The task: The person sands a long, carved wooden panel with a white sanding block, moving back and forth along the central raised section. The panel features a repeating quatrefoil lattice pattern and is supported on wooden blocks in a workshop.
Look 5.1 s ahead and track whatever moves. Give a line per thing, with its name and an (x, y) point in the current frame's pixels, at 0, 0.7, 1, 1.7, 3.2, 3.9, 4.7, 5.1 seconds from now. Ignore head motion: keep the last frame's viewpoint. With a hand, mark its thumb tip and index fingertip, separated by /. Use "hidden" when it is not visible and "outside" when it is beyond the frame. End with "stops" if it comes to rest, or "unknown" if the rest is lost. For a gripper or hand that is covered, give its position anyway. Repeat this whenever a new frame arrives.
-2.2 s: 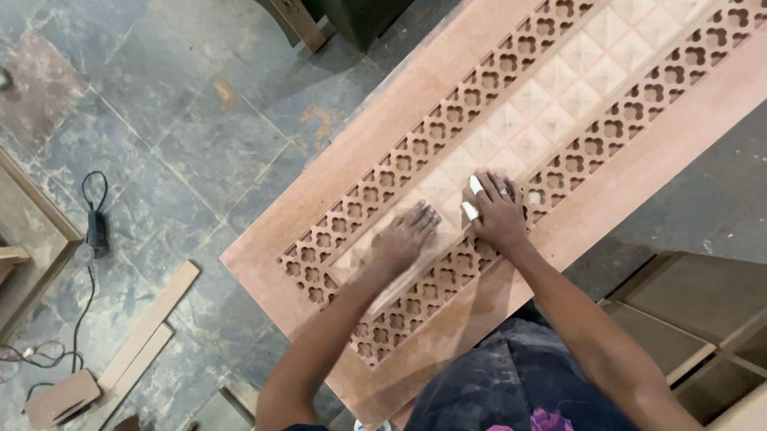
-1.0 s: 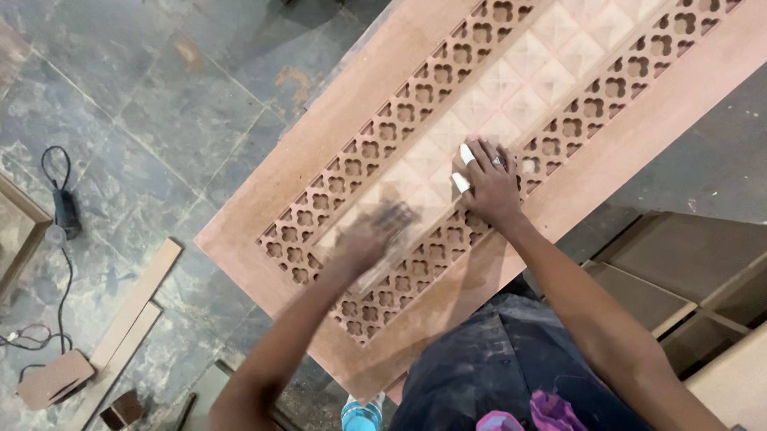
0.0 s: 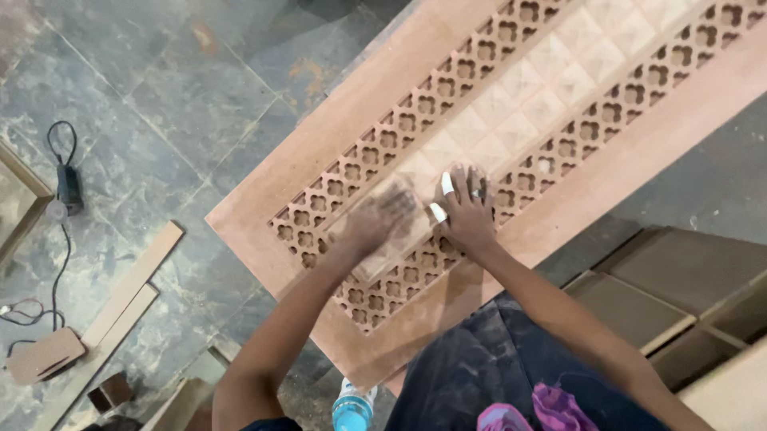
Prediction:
small dark grey sandpaper piece: (401, 198) (416, 185) (401, 185) (397, 165) hidden (428, 198) stops
left hand: (403, 217)/(413, 195) (407, 184)/(410, 169) (399, 202)/(416, 189) (394, 196)/(412, 173) (412, 196)/(425, 169) (419, 212)/(429, 193) (426, 209)/(427, 185) (435, 227)/(426, 201)
right hand: (448, 199)/(459, 168) (445, 199)/(460, 165) (447, 201)/(460, 164) (447, 202)/(462, 164) (460, 188)/(468, 165) (456, 190)/(468, 160) (461, 187)/(468, 159) (445, 215)/(433, 199)

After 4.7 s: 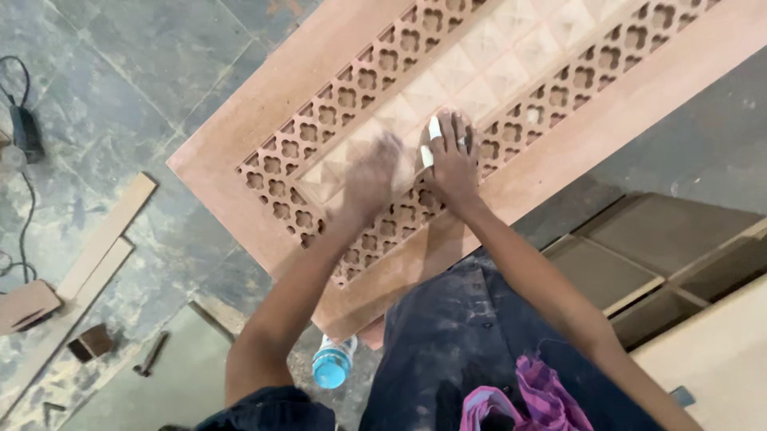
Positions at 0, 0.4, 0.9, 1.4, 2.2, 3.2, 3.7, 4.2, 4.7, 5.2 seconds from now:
small dark grey sandpaper piece: (394, 167) (395, 169) (388, 117) (399, 95) (411, 108) (419, 126) (416, 125) (404, 107) (397, 94) (393, 91)
left hand: (391, 176)/(393, 150) (398, 194)/(390, 167) (395, 185)/(374, 172) (413, 174)/(393, 160) (420, 175)/(394, 154) (415, 173)/(391, 155) (410, 175)/(391, 159) stops
right hand: (426, 153)/(434, 123) (409, 182)/(399, 165) (401, 135)/(384, 128) (428, 141)/(403, 141) (421, 128)/(404, 126) (431, 145)/(409, 143) (433, 149)/(412, 151) (439, 143)/(418, 142) (428, 134)/(416, 130) (426, 109)/(409, 114)

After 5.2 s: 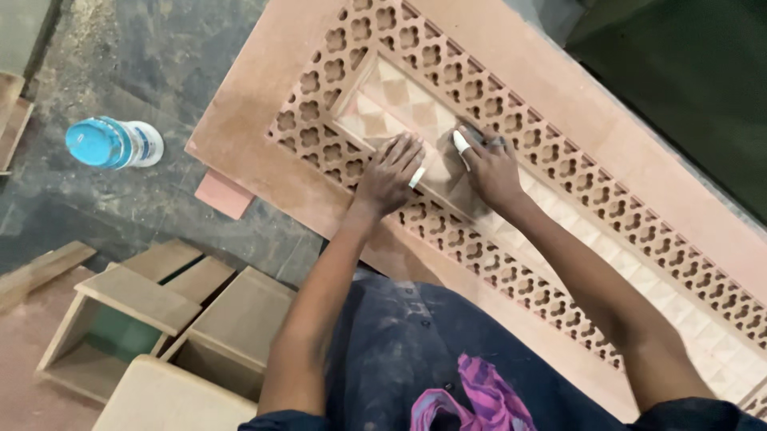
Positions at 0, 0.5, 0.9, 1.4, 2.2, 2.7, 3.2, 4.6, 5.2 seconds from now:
small dark grey sandpaper piece: (479, 138) (466, 142) (459, 129) (480, 148) (476, 152) (468, 148) (466, 146) (450, 152) (433, 157)
left hand: (407, 177)/(419, 151) (410, 190)/(418, 156) (405, 182)/(419, 154) (408, 182)/(415, 151) (408, 180)/(414, 146) (403, 180)/(413, 145) (404, 178)/(413, 145) (402, 169)/(406, 146) (383, 162)/(398, 142)
right hand: (470, 173)/(461, 159) (463, 174)/(454, 150) (463, 162)/(450, 137) (462, 152)/(449, 138) (447, 176)/(445, 140) (441, 168)/(450, 137) (431, 167)/(445, 141) (422, 164)/(438, 144) (400, 157)/(421, 141)

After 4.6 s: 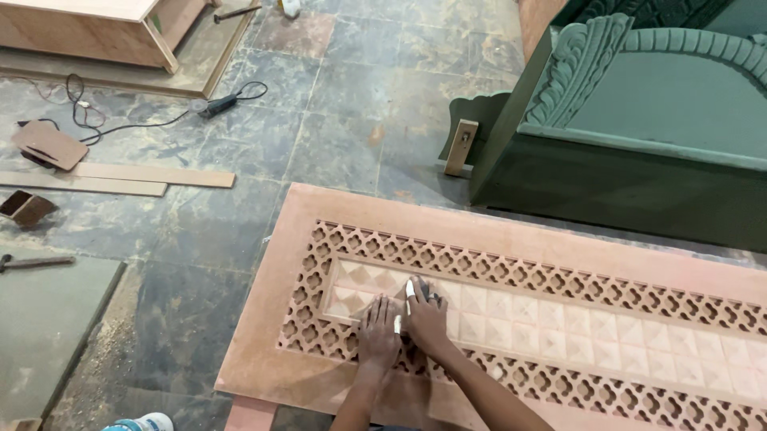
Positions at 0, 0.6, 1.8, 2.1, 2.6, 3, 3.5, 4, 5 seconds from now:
small dark grey sandpaper piece: (424, 291) (394, 296) (407, 268) (409, 265) (404, 276) (398, 298) (390, 291) (394, 318) (397, 321)
left hand: (396, 318)/(392, 300) (380, 320)/(385, 300) (381, 316)/(390, 294) (385, 313)/(393, 290) (382, 313)/(392, 289) (382, 316)/(389, 292) (378, 320)/(384, 296) (376, 320)/(383, 296) (379, 314)/(376, 292)
right hand: (409, 308)/(413, 289) (391, 310)/(401, 292) (399, 307)/(412, 296) (393, 305)/(410, 286) (404, 300)/(414, 290) (393, 322)/(412, 298) (400, 334)/(416, 312) (406, 346)/(408, 315) (398, 334)/(405, 305)

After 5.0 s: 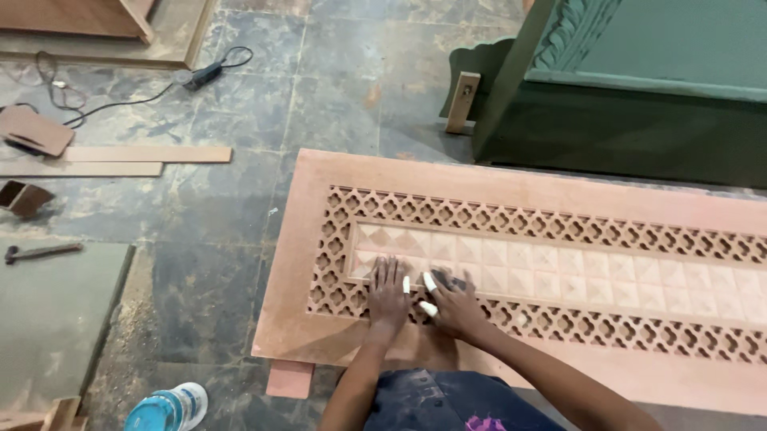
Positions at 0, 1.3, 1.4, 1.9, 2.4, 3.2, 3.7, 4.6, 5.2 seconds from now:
small dark grey sandpaper piece: (446, 280) (455, 303) (455, 303) (455, 303) (455, 303) (455, 303) (455, 303) hidden hidden
left hand: (406, 285)/(401, 264) (437, 263)/(452, 255) (440, 271)/(457, 271) (463, 339)/(471, 293) (421, 240)/(444, 226) (405, 265)/(426, 254) (418, 276)/(443, 267) (467, 248)/(472, 232) (472, 250)/(470, 221)
right hand: (427, 304)/(432, 275) (450, 252)/(454, 228) (463, 247)/(465, 227) (498, 259)/(480, 246) (426, 302)/(439, 257) (426, 278)/(431, 250) (444, 254)/(452, 235) (527, 243)/(465, 225) (534, 268)/(462, 227)

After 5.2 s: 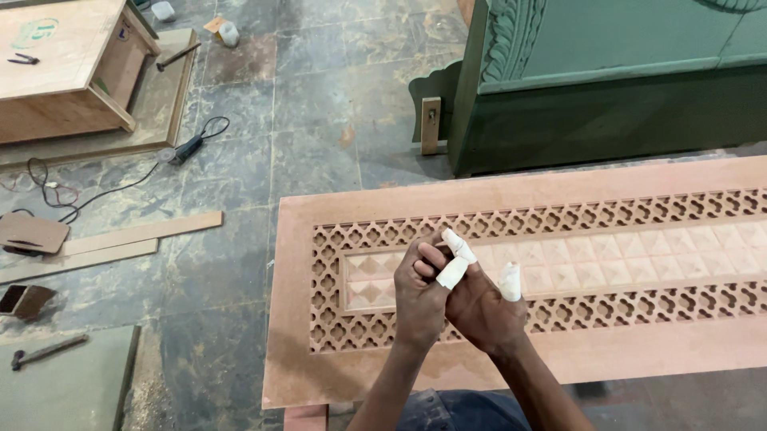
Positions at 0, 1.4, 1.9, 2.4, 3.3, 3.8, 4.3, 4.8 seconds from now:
small dark grey sandpaper piece: hidden (446, 280) (432, 293) (429, 300) (425, 293) (413, 297) (417, 259) (420, 243)
left hand: (458, 262)/(450, 236) (429, 295)/(413, 279) (436, 308)/(423, 281) (437, 317)/(422, 294) (434, 313)/(428, 289) (415, 323)/(413, 299) (420, 303)/(413, 274) (421, 277)/(417, 251)
right hand: (519, 268)/(445, 242) (444, 291)/(458, 275) (440, 290)/(438, 283) (438, 297)/(434, 281) (448, 293)/(441, 280) (458, 293)/(468, 276) (457, 290)/(469, 271) (460, 285)/(472, 264)

